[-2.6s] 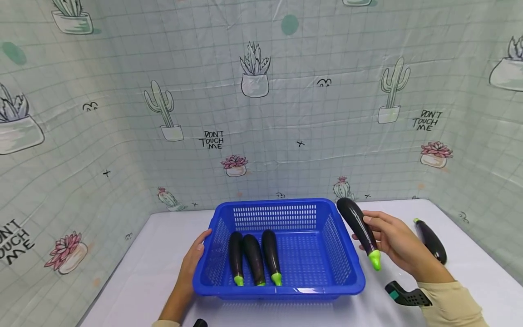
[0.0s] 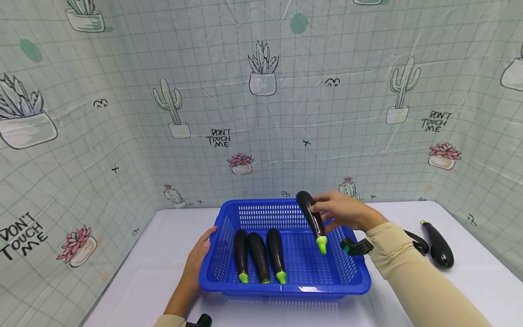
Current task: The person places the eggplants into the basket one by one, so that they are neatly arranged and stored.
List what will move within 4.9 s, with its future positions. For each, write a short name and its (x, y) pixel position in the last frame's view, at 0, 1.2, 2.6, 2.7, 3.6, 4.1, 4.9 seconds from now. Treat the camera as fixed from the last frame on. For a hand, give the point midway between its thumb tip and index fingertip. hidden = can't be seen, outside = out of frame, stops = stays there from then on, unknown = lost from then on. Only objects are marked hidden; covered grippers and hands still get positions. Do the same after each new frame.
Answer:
dark purple eggplant with green stem: (311, 218) (303, 229) (294, 239) (293, 241) (291, 249) stops
right hand: (312, 204) (299, 211) (292, 222) (292, 223) (289, 231) (289, 231) (292, 216)

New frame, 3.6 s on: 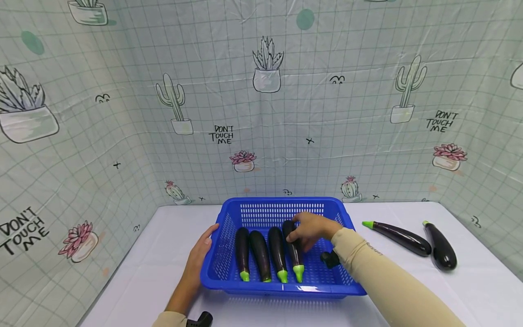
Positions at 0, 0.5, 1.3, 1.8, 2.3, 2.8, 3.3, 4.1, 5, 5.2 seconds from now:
right hand: (291, 230) (291, 229) (294, 215) (326, 192) (359, 199) (381, 201) (404, 207) (399, 218) (396, 225) (396, 226)

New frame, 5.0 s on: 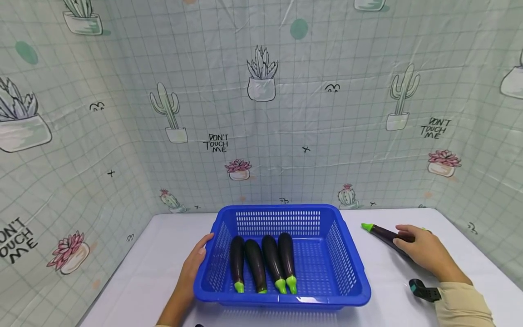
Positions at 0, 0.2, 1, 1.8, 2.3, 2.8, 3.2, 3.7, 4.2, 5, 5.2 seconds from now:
dark purple eggplant with green stem: (394, 241) (393, 240) (392, 239) (388, 234) (386, 227) (389, 223) (384, 221) (375, 214) (368, 211) (353, 210) (351, 212)
right hand: (393, 231) (393, 232) (392, 236) (389, 231) (388, 222) (389, 216) (388, 213) (381, 211) (373, 209) (364, 211) (363, 211)

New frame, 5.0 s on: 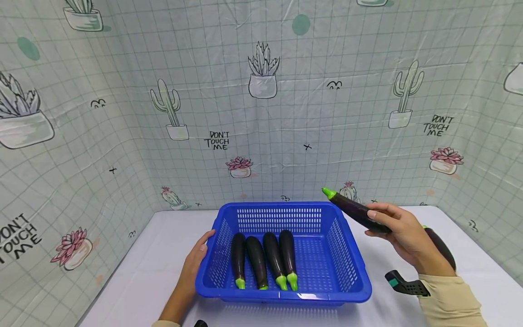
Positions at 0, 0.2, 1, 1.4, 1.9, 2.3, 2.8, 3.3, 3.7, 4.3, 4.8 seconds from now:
dark purple eggplant with green stem: (359, 212) (356, 213) (351, 217) (348, 219) (341, 229) (340, 233) (335, 230) (335, 235) (333, 236) (323, 233) (313, 237)
right hand: (366, 209) (364, 209) (363, 208) (362, 207) (350, 211) (346, 211) (343, 209) (337, 211) (332, 208) (320, 207) (309, 212)

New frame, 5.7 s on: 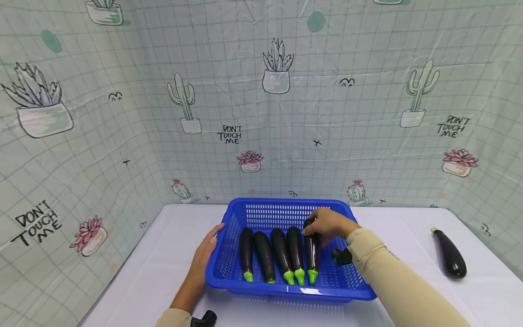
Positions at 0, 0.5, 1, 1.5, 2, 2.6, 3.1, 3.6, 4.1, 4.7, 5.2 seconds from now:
right hand: (308, 225) (307, 226) (307, 226) (306, 227) (307, 227) (312, 209) (342, 200) (377, 209) (400, 218) (444, 227) (465, 236)

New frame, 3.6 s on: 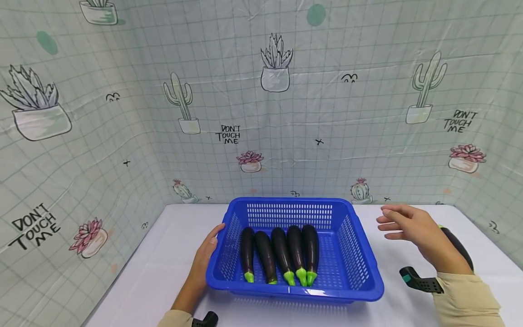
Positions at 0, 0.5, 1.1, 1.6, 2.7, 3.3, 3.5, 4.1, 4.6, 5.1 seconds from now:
dark purple eggplant with green stem: (458, 248) (458, 248) (458, 248) (458, 248) (456, 245) (441, 237) (435, 235) (418, 230) (410, 226) (409, 220)
right hand: (380, 208) (404, 217) (450, 226) (473, 235) (459, 241) (445, 234) (438, 232) (423, 227) (421, 222) (421, 218)

